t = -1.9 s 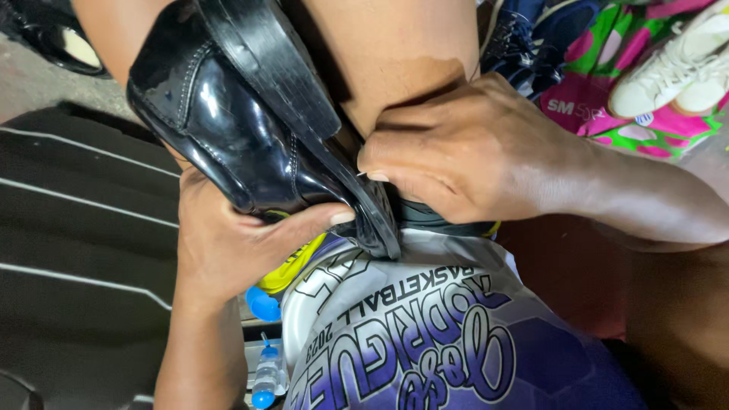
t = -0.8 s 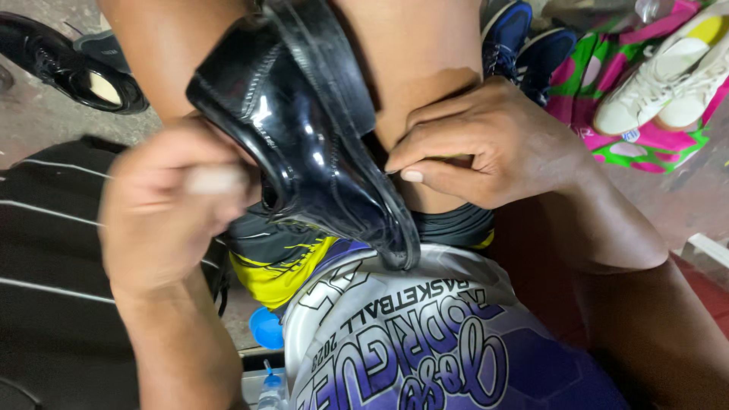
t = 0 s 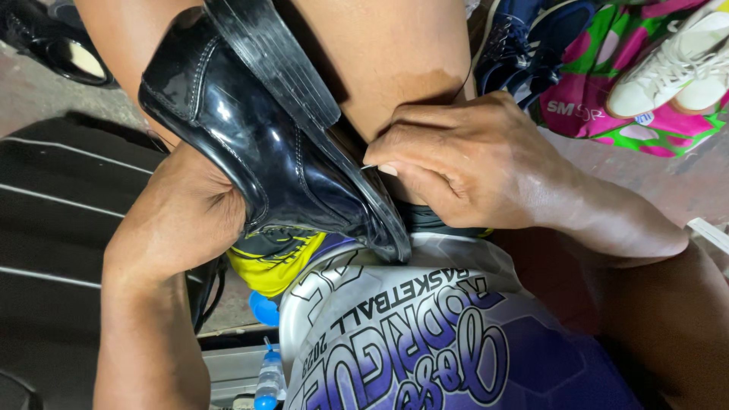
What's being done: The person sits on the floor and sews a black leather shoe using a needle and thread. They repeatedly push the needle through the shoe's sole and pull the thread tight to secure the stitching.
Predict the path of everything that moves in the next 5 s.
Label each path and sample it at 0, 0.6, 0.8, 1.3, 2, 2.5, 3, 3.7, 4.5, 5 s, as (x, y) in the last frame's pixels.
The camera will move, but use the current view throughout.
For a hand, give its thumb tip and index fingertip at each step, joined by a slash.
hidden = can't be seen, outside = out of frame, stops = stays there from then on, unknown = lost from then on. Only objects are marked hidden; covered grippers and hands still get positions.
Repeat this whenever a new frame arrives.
black leather shoe: (273, 137) (245, 137) (244, 132) (252, 135) (249, 127) (262, 116) (235, 128) (265, 127) (253, 127) (268, 141)
wooden-handled sewing awl: (371, 166) (359, 167) (359, 162) (391, 157) (460, 145) (440, 178) (478, 172) (408, 193) (424, 215) (524, 161)
black thread: (469, 71) (454, 79) (456, 78) (437, 106) (411, 145) (413, 174) (399, 203) (420, 250) (412, 215) (413, 161)
left hand: (283, 170)/(296, 165) (275, 188)/(280, 167) (278, 196)/(273, 161) (276, 185)/(271, 156) (393, 180)/(384, 154) (360, 176)/(339, 134) (400, 227)/(385, 114) (434, 259)/(401, 116) (445, 261)/(376, 110) (196, 204)/(173, 190)
right hand: (392, 168)/(376, 158) (378, 173)/(365, 159) (377, 168)/(365, 152) (388, 178)/(437, 136) (425, 168)/(481, 144) (400, 211)/(401, 134) (436, 199)/(438, 189) (390, 194)/(393, 186) (450, 196)/(436, 166) (550, 186)/(500, 125)

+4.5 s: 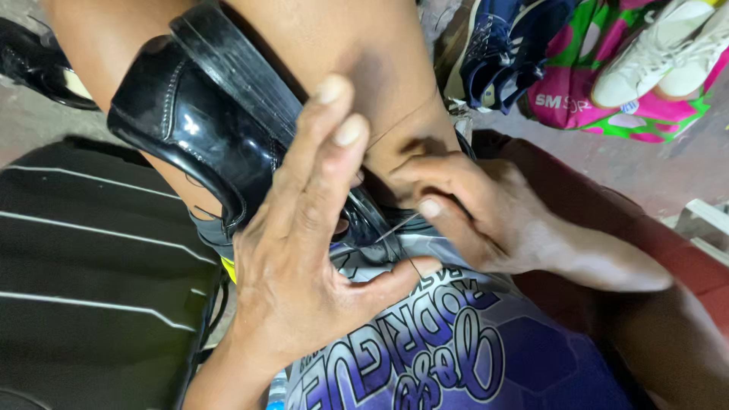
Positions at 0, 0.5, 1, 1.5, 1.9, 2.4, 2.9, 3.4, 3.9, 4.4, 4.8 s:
black leather shoe: (233, 142) (249, 155) (254, 149) (240, 148) (264, 148) (276, 155) (275, 158) (270, 157) (275, 152) (267, 152) (274, 152)
wooden-handled sewing awl: (408, 221) (497, 166) (405, 184) (398, 179) (403, 183) (397, 184) (388, 184) (389, 189) (395, 184) stops
black thread: (393, 222) (393, 169) (381, 155) (374, 162) (375, 170) stops
left hand: (427, 266)/(347, 122) (179, 219)/(156, 207) (224, 198)/(200, 225) (136, 209)/(34, 177) (155, 198)/outside (214, 199)/(105, 124) (218, 172)/(100, 124) (126, 241)/outside (129, 177)/outside (96, 179)/(77, 237) (202, 206)/outside
right hand: (432, 201)/(418, 173) (521, 189)/(474, 132) (352, 240)/(362, 144) (355, 235)/(353, 144) (359, 230)/(353, 146) (357, 222)/(351, 150) (354, 220)/(349, 153) stops

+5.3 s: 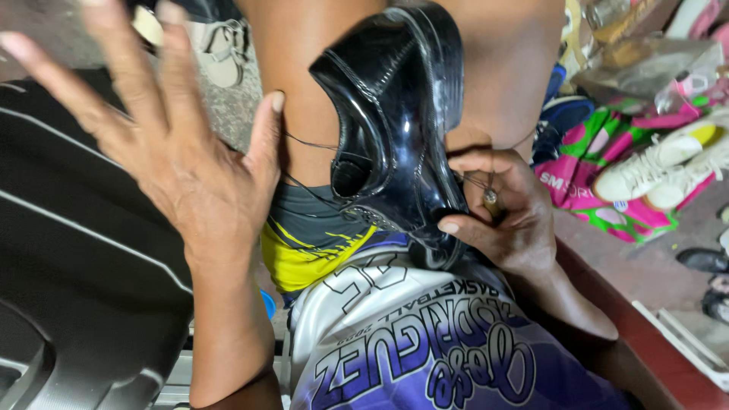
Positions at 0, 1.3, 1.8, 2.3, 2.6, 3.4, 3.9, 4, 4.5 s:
left hand: (274, 113)/(167, 40) outside (33, 142)/(125, 35) (224, 91)/(188, 103) (262, 115)/(167, 36) (268, 125)/(218, 61) (234, 239)/(213, 179) (268, 264)/(255, 207) (396, 274)/(314, 211)

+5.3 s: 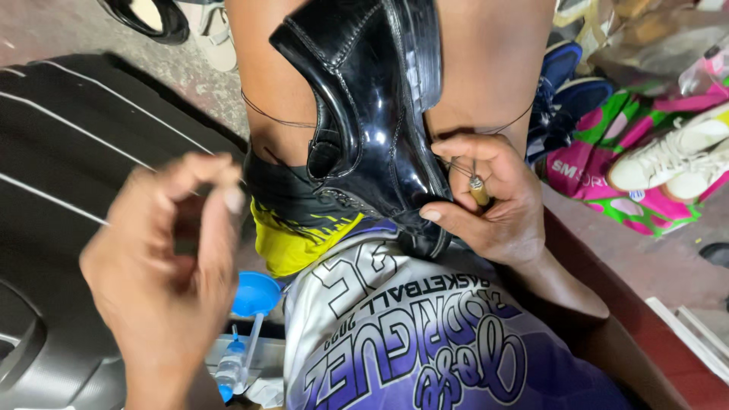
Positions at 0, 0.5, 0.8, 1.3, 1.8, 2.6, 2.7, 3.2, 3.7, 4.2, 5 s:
black leather shoe: (374, 123) (366, 123) (358, 114) (340, 126) (346, 127) (366, 120) (374, 122) (379, 146) (390, 129) (328, 142) (321, 142)
wooden-handled sewing awl: (476, 184) (471, 189) (471, 183) (503, 193) (474, 186) (492, 158) (493, 158) (478, 178) (509, 195) (561, 229) (391, 219)
black thread: (459, 167) (448, 173) (501, 125) (508, 113) (516, 117) (533, 102) (533, 105) (509, 122) (474, 124) (531, 129) (531, 129)
left hand: (240, 205)/(242, 184) (328, 167)/(326, 159) (297, 151)/(286, 163) (319, 163)/(322, 160) (309, 190)/(312, 174) (323, 166)/(264, 188) (320, 182)/(276, 182) (215, 167)/outside (424, 153)/(388, 136) (303, 206)/(282, 138) (299, 206)/(281, 135)
right hand: (420, 209)/(440, 144) (420, 220)/(435, 149) (423, 221)/(434, 145) (457, 227)/(461, 131) (461, 202)/(470, 181) (453, 153)/(471, 169) (457, 155)/(471, 169) (446, 164)/(454, 174) (528, 161)/(491, 157) (530, 206)/(518, 190) (435, 231)/(417, 213)

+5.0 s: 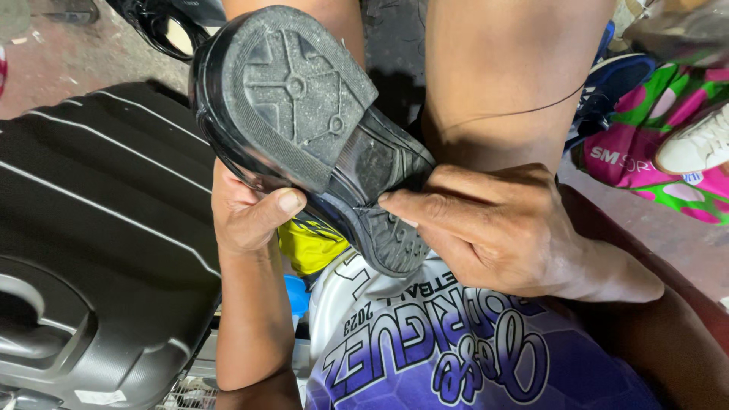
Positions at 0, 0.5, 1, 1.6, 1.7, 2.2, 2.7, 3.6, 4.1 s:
black leather shoe: (313, 139) (340, 122) (338, 110) (333, 102) (336, 100) (374, 127) (354, 110) (338, 116) (338, 117)
wooden-handled sewing awl: (371, 206) (411, 171) (403, 159) (404, 154) (417, 153) (484, 152) (459, 142) (411, 153) (412, 153)
black thread: (513, 113) (513, 113) (513, 113) (513, 113) (514, 108) (524, 81) (536, 49) (496, 84) (496, 82)
left hand: (295, 199)/(278, 136) (371, 217)/(354, 164) (395, 203)/(356, 163) (394, 193)/(350, 145) (391, 202)/(351, 140) (346, 174)/(336, 161) (280, 117)/(302, 137) (327, 156)/(343, 148) (320, 152)/(333, 151)
right hand: (418, 217)/(393, 198) (453, 181)/(423, 162) (439, 170)/(413, 148) (416, 157)/(415, 144) (417, 155)/(422, 146) (442, 158)/(440, 153) (440, 157)/(431, 145) (426, 164)/(417, 146) (419, 169)/(435, 146)

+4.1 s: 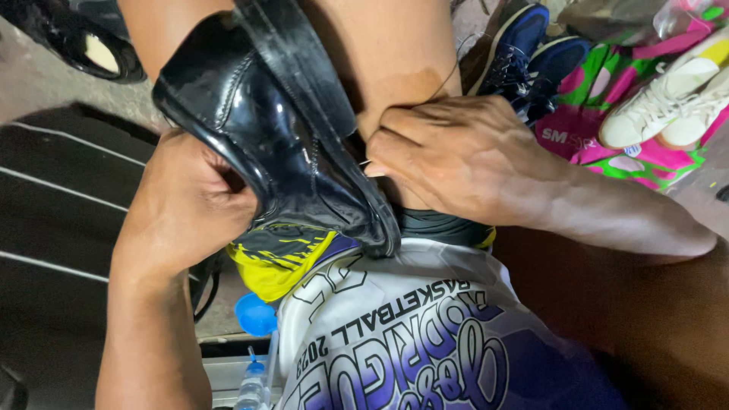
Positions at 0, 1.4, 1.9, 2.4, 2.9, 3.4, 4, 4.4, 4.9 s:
black leather shoe: (279, 131) (292, 106) (290, 109) (291, 105) (308, 128) (292, 131) (303, 133) (285, 134) (289, 141)
wooden-handled sewing awl: (364, 163) (434, 182) (445, 189) (440, 186) (435, 183) (431, 181) (439, 192) (385, 166) (542, 127)
black thread: (442, 82) (411, 181) (415, 193) (431, 229) (414, 160) (456, 109) (450, 115) (469, 103) (451, 153)
left hand: (265, 170)/(278, 168) (370, 193)/(363, 165) (428, 221)/(419, 124) (431, 236)/(415, 116) (333, 229)/(337, 189) (243, 198)/(207, 218) (287, 192)/(265, 192) (260, 199)/(231, 223) (282, 214)/(272, 196)
right hand: (373, 179)/(387, 153) (403, 226)/(397, 156) (409, 203)/(408, 184) unknown

